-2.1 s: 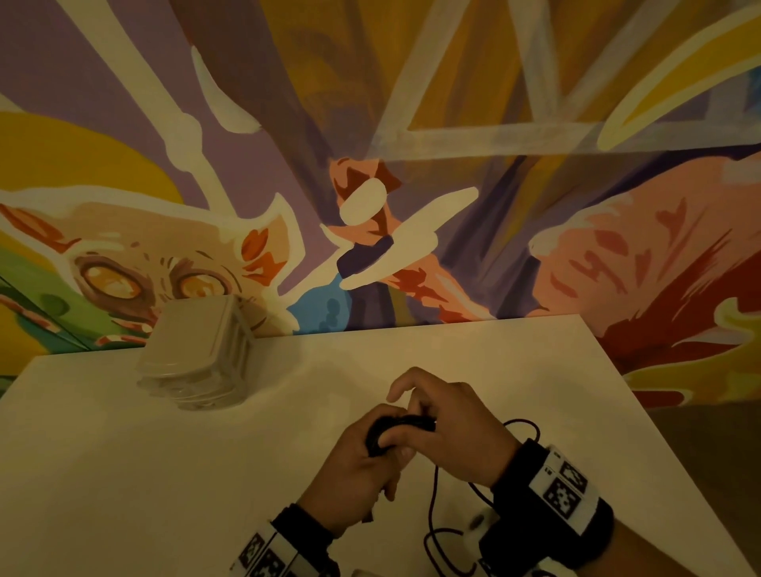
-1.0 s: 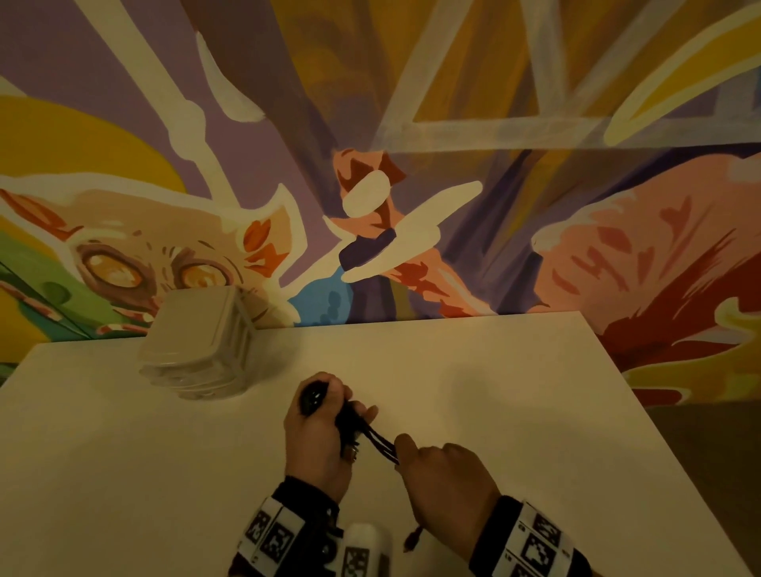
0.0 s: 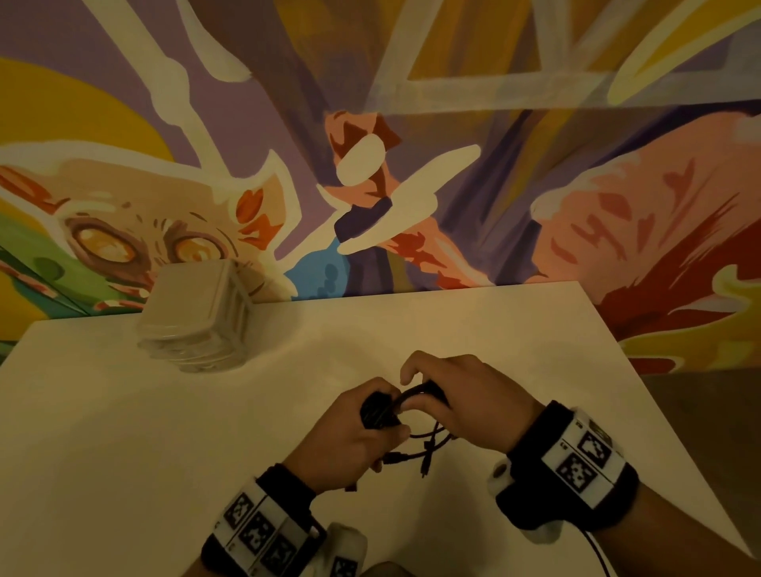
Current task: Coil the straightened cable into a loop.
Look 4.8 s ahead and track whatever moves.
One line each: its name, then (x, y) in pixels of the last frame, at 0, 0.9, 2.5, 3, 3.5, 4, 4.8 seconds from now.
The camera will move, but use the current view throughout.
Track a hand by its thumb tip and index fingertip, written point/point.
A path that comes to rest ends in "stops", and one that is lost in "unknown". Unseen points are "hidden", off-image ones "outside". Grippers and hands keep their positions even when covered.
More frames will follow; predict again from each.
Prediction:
black cable: (395, 419) (371, 424) hidden hidden hidden (372, 438) (362, 430)
left hand: (405, 426)/(399, 417) (383, 383)/(392, 376) unknown
right hand: (401, 396)/(402, 377) (394, 421)/(389, 402) unknown

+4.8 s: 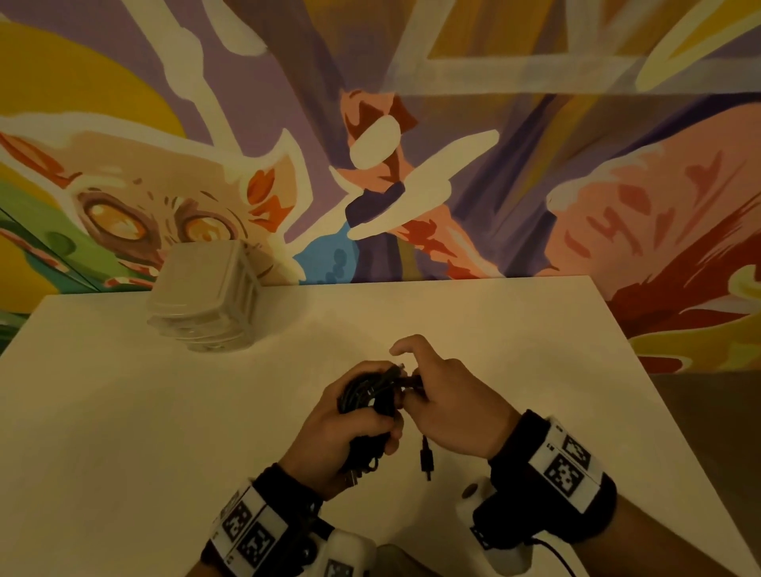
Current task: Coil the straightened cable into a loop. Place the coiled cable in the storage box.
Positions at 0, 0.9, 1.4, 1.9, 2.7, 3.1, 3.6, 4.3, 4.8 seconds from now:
black cable: (370, 414) (344, 398) (341, 390) (189, 371) (172, 338) (173, 352) (188, 339) (178, 352) (118, 418)
translucent plastic drawer: (196, 324) (196, 324) (196, 324) (196, 324) (196, 324) (196, 324) (171, 314) (97, 298) (0, 299)
left hand: (394, 423)/(406, 373) (366, 384)/(371, 369) (364, 372)/(359, 362) (194, 363)/(194, 354) (173, 323)/(171, 316) (177, 336)/(174, 330) (183, 320)/(187, 320) (181, 334)/(180, 332) (118, 401)/(102, 402)
right hand: (401, 389)/(388, 351) (380, 415)/(387, 392) (391, 406)/(393, 406) (245, 348)/(247, 340) (202, 303)/(193, 291) (201, 301)/(190, 289) (198, 300)/(194, 292) (190, 298)/(192, 293) (191, 301)/(191, 293)

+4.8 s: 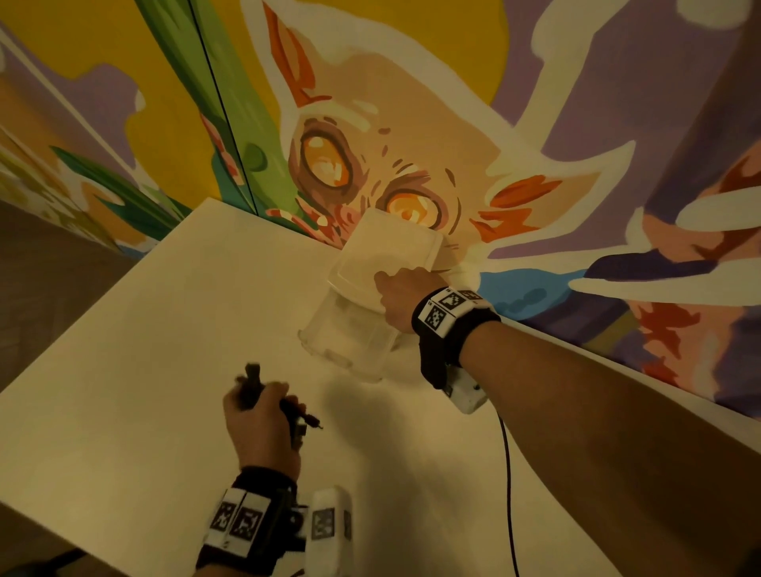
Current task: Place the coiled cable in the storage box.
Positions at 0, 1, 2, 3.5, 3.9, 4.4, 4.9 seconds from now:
black cable: (274, 402) (346, 288) (365, 331) (351, 322) (352, 314) (350, 317) hidden
translucent plastic drawer: (348, 334) (348, 334) (348, 334) (348, 334) (348, 334) (327, 334) (351, 293)
left hand: (281, 384)/(262, 373) (364, 299)/(344, 274) (381, 359)/(357, 315) (368, 375)/(363, 329) (366, 348)/(366, 303) (305, 369)/(301, 355) (349, 301)/(358, 297)
right hand: (390, 300)/(386, 286) (388, 296)/(391, 288) (376, 316)/(391, 289) (367, 322)/(385, 288) (381, 308)/(386, 280) (393, 311)/(385, 283) (395, 309)/(385, 283)

